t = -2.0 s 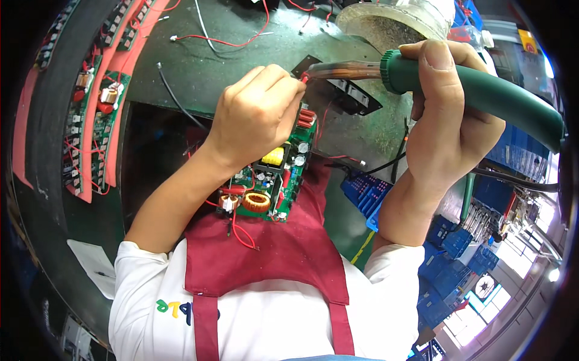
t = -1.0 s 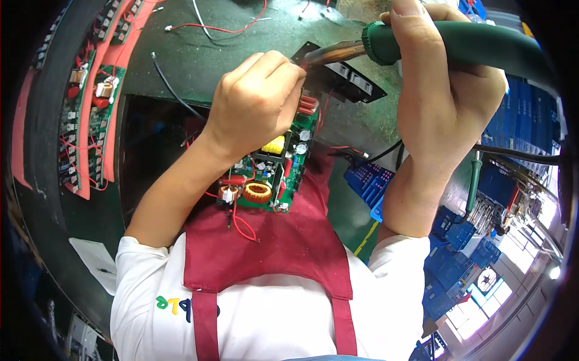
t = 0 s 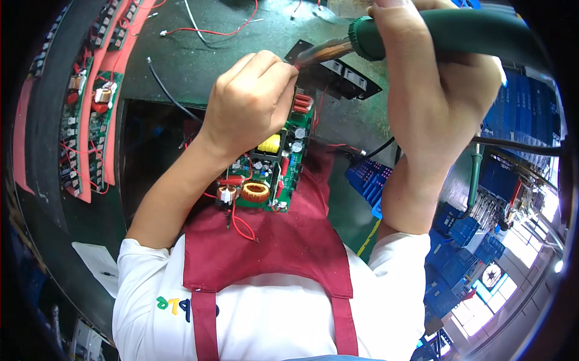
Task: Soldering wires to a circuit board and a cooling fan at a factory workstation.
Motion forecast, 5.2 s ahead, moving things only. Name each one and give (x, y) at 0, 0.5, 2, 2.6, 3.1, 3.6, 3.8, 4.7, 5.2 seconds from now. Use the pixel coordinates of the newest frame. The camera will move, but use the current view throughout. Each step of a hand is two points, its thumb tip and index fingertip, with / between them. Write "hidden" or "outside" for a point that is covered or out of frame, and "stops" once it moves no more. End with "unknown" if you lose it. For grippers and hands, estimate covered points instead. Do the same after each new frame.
green-handled soldering iron: (389, 35) (459, 116) (386, 78) (438, 110) (446, 102) (464, 115) (437, 124) (438, 139) (440, 139)
green circuit board with wires: (267, 155) (269, 155) (256, 152) (347, 136) (359, 125) (361, 147) (319, 163) (118, 349) (147, 298)
black dual cooling fan panel: (337, 73) (337, 73) (337, 73) hidden hidden hidden (381, 97) (141, 278) (119, 297)
left hand: (290, 79)/(290, 75) (293, 80)/(292, 76) (272, 72)/(278, 66) (376, 97)/(366, 78) (394, 91)/(385, 72) (378, 96)/(366, 92) (336, 103)/(324, 98) unknown
right hand: outside/(397, 12) (469, 122)/(473, 101) (357, 88)/(371, 77) (414, 89)/(422, 83) (412, 84)/(416, 79) (455, 84)/(458, 83) (415, 119)/(423, 119) (427, 125)/(429, 120) (322, 169)/(320, 148)

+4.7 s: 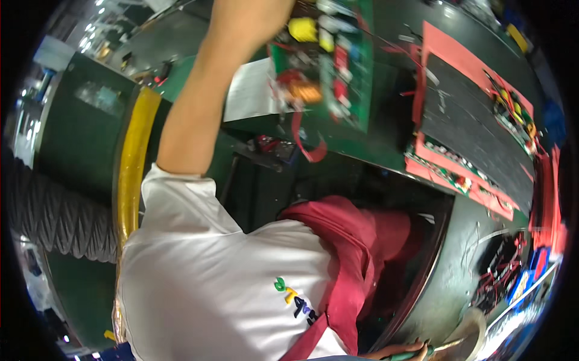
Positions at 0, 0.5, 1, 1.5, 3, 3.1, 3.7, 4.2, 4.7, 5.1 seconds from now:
green-handled soldering iron: (423, 353) (419, 356) (414, 359) outside (429, 312) (429, 312) (427, 321) (431, 321) (400, 358) (416, 340)
green circuit board with wires: (321, 59) (204, 85) (190, 80) (190, 80) hidden hidden hidden hidden hidden hidden
black dual cooling fan panel: (266, 100) (216, 51) (202, 51) hidden hidden hidden hidden hidden hidden hidden
black dual cooling fan panel: hidden hidden hidden hidden (514, 255) (533, 242) (448, 286) (452, 277) (455, 282) (453, 284)
left hand: outside (180, 63)/(179, 62) outside (408, 240)/(415, 235) (512, 251)/(526, 240) (528, 243)/(543, 225) (442, 285)/(454, 295) (449, 258)/(468, 262) (450, 265)/(473, 266) (448, 266)/(471, 265)
right hand: (432, 342)/(432, 343) (441, 292)/(452, 288) (438, 288)/(448, 282) (401, 354)/(411, 351) (421, 293)/(429, 303) (419, 293)/(429, 304) (422, 300)/(429, 312) (425, 302)/(431, 313) (380, 360)/(396, 360) (397, 345)/(409, 343)

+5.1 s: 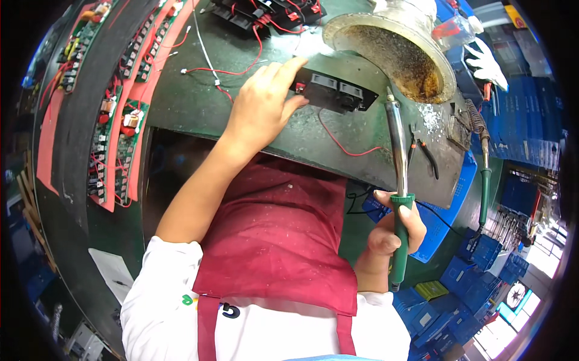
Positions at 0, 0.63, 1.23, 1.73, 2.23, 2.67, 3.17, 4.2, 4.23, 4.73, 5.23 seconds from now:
green-handled soldering iron: (403, 199) (407, 209) (346, 205) (338, 183) (336, 182) (337, 183) (337, 189) (369, 204) (376, 204) (409, 207) (395, 193)
silver solder wire: (205, 52) (202, 53) (216, 71) (222, 72) (222, 73) (223, 73) (225, 71) (220, 75) (218, 74) (259, 92) (293, 86)
left hand: (302, 99)/(305, 60) (255, 81)/(246, 73) (274, 111)/(275, 106) (280, 113)/(280, 108) (283, 114)/(277, 112) (283, 114)/(279, 109) (285, 112)/(283, 106) (282, 108)/(278, 101) (280, 106)/(275, 99) (296, 132)/(306, 125) (332, 131)/(339, 125)
right hand: (390, 249)/(404, 207) (394, 266)/(412, 216) (332, 239)/(346, 208) (322, 213)/(334, 187) (321, 212)/(334, 187) (322, 214)/(335, 189) (319, 221)/(333, 195) (346, 245)/(365, 210) (360, 248)/(381, 210) (411, 247)/(419, 211) (402, 223)/(400, 195)

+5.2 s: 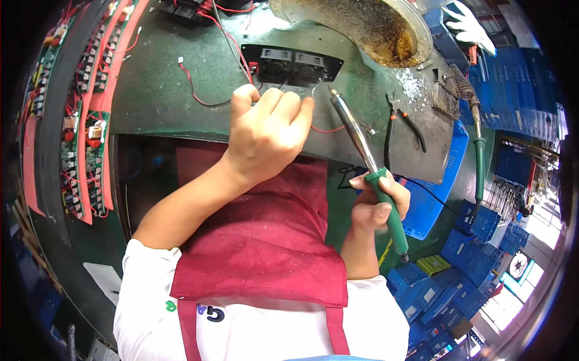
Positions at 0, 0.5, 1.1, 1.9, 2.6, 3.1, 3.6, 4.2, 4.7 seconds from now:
green-handled soldering iron: (376, 177) (372, 171) (377, 175) (423, 188) (418, 181) (421, 164) (426, 195) (385, 193) (374, 141)
silver solder wire: (244, 70) (250, 67) (252, 66) (148, 47) stops
green circuit board with wires: (45, 70) (45, 70) (45, 70) (45, 70) (53, 58) hidden hidden (218, 201) (246, 159)
left hand: (299, 113)/(306, 106) (302, 114)/(307, 102) (303, 113)/(305, 106) (173, 108)/(163, 87) unknown
right hand: (387, 210)/(384, 178) (383, 201)/(378, 171) (387, 210)/(384, 176) (426, 216)/(430, 189) (414, 205)/(420, 183) (418, 191)/(424, 173) (354, 204)/(395, 197) (300, 189)/(346, 213) (297, 148)/(339, 156)

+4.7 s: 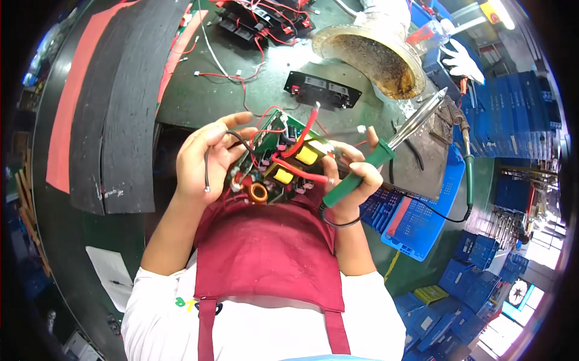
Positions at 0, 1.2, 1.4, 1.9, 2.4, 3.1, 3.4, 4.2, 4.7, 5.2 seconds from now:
green-handled soldering iron: (383, 153) (358, 160) (359, 160) (366, 162) (385, 187) (401, 195) (394, 190) (357, 159) (348, 150) (347, 148)
left hand: (213, 129)/(240, 123) (274, 110)/(284, 95) (274, 108)/(283, 98) (281, 94)/(278, 100) (281, 102)/(273, 94) (273, 94)/(265, 104) (279, 99)/(270, 106) (285, 104)/(277, 102) stops
right hand: (321, 157)/(355, 164) (287, 178)/(328, 173) (288, 178)/(328, 173) (295, 192)/(339, 177) (336, 231)/(362, 203) (395, 273)/(413, 211) (408, 262)/(408, 197) (388, 211)/(363, 159) (374, 197)/(358, 151) (373, 194)/(357, 149)

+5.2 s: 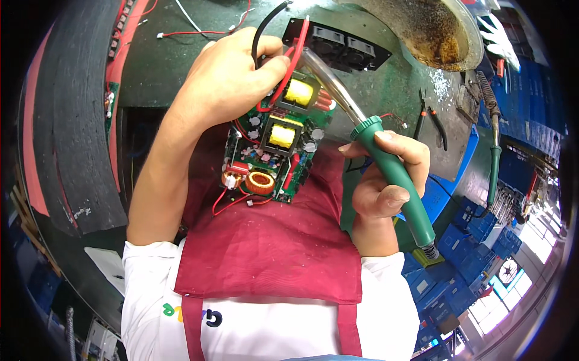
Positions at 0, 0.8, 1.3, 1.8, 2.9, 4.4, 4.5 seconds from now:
green-handled soldering iron: (369, 132) (368, 138) (375, 143) (426, 161) (425, 169) (374, 150) (371, 146)
right hand: (400, 209)/(379, 130) (391, 228)/(377, 136) (402, 237)/(385, 143) (441, 255)/(442, 169) (438, 266)/(444, 181) (387, 250)/(385, 154) (386, 247)/(383, 151)

